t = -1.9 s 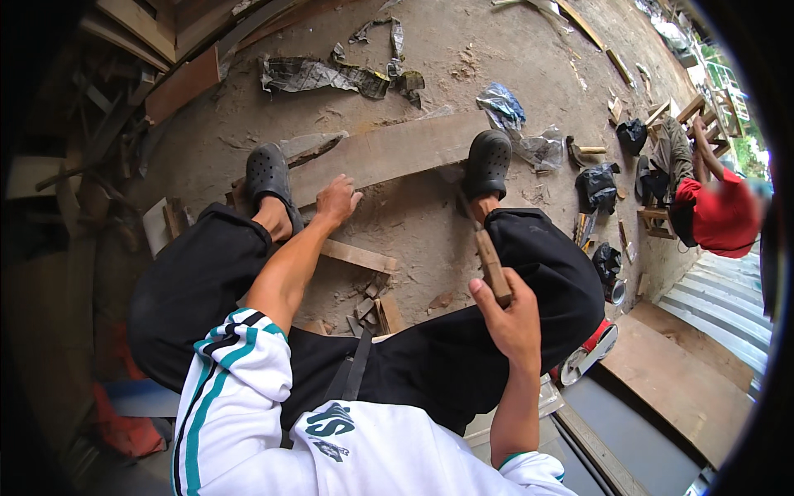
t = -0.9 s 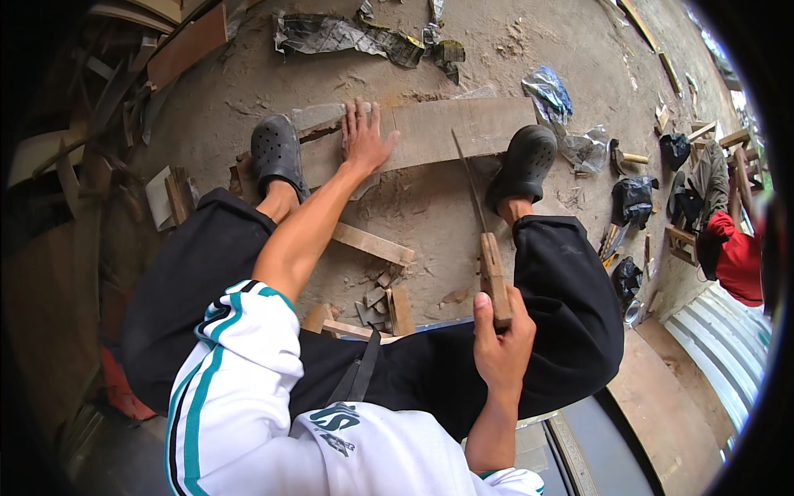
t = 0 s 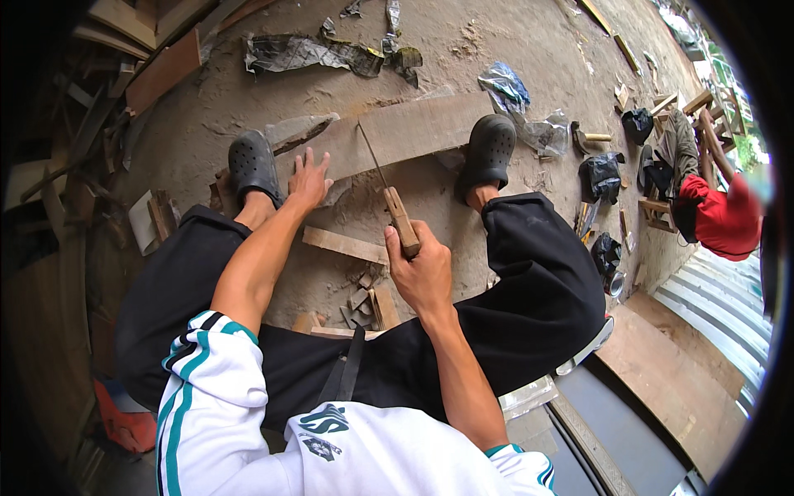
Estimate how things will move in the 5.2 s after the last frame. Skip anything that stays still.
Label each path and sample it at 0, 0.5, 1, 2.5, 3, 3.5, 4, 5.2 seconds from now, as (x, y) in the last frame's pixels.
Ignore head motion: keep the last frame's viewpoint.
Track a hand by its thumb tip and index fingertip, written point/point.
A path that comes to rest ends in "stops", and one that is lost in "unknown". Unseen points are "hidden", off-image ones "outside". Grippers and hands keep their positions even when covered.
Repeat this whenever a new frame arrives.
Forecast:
hand saw with wooden handle: (387, 188) (386, 190) (379, 183) (377, 158) (376, 174) (374, 156) (384, 170) (373, 179)
right hand: (390, 229)/(402, 229) (391, 230)/(405, 230) (378, 209)/(394, 224) (383, 189)/(392, 200) (378, 196)/(390, 202) (381, 186)/(390, 193) (387, 201)/(394, 208) (378, 210)/(386, 216)

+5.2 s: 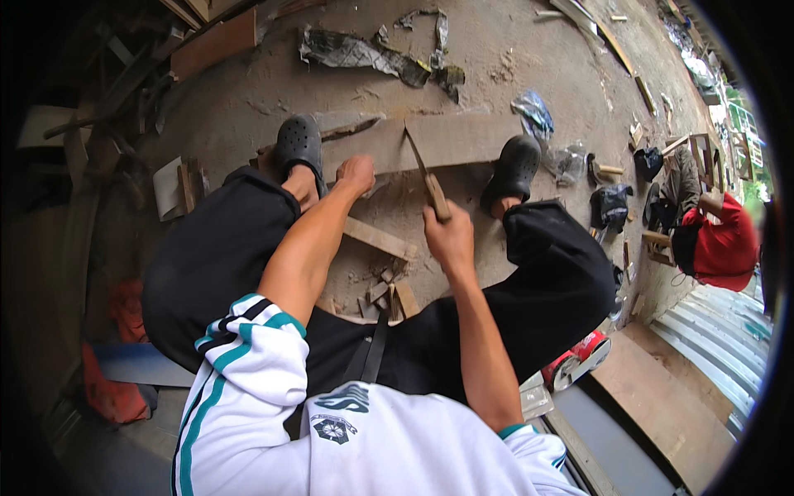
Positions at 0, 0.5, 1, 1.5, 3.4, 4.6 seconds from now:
hand saw with wooden handle: (426, 174) (430, 154) (430, 187) (434, 167) (432, 204) (430, 187)
right hand: (427, 201)/(431, 209) (434, 189)/(438, 198) (432, 213)/(436, 221) (433, 208)/(437, 214) (427, 230)/(428, 229) (432, 227)/(434, 235)

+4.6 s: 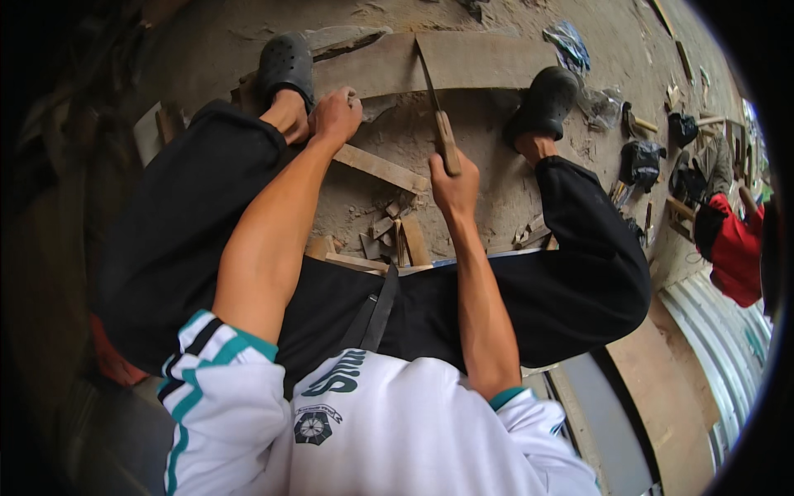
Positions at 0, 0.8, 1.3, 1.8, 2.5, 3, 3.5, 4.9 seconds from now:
hand saw with wooden handle: (439, 110) (438, 143) (427, 95) (436, 129) (434, 114) (435, 122) (429, 91) (434, 96)
left hand: (355, 99)/(349, 92) (342, 88)/(337, 85) (364, 98)/(361, 96) (360, 103)/(355, 102) (357, 98)/(353, 100) (360, 96)/(355, 98) (357, 100)/(346, 114) (362, 99)/(363, 84)
right hand: (440, 159)/(443, 167) (432, 180)/(435, 183) (424, 148)/(428, 155) (431, 176)/(433, 178) (431, 161)/(435, 171) (433, 160)/(438, 166) (421, 143)/(425, 145) (432, 152)/(435, 158)

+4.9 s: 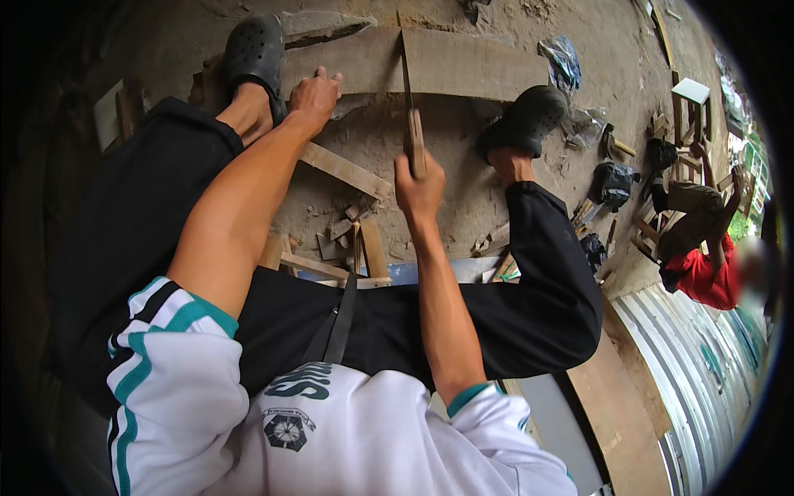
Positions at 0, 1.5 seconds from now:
hand saw with wooden handle: (411, 104) (407, 121)
right hand: (401, 164)/(402, 170) (402, 185)/(404, 189)

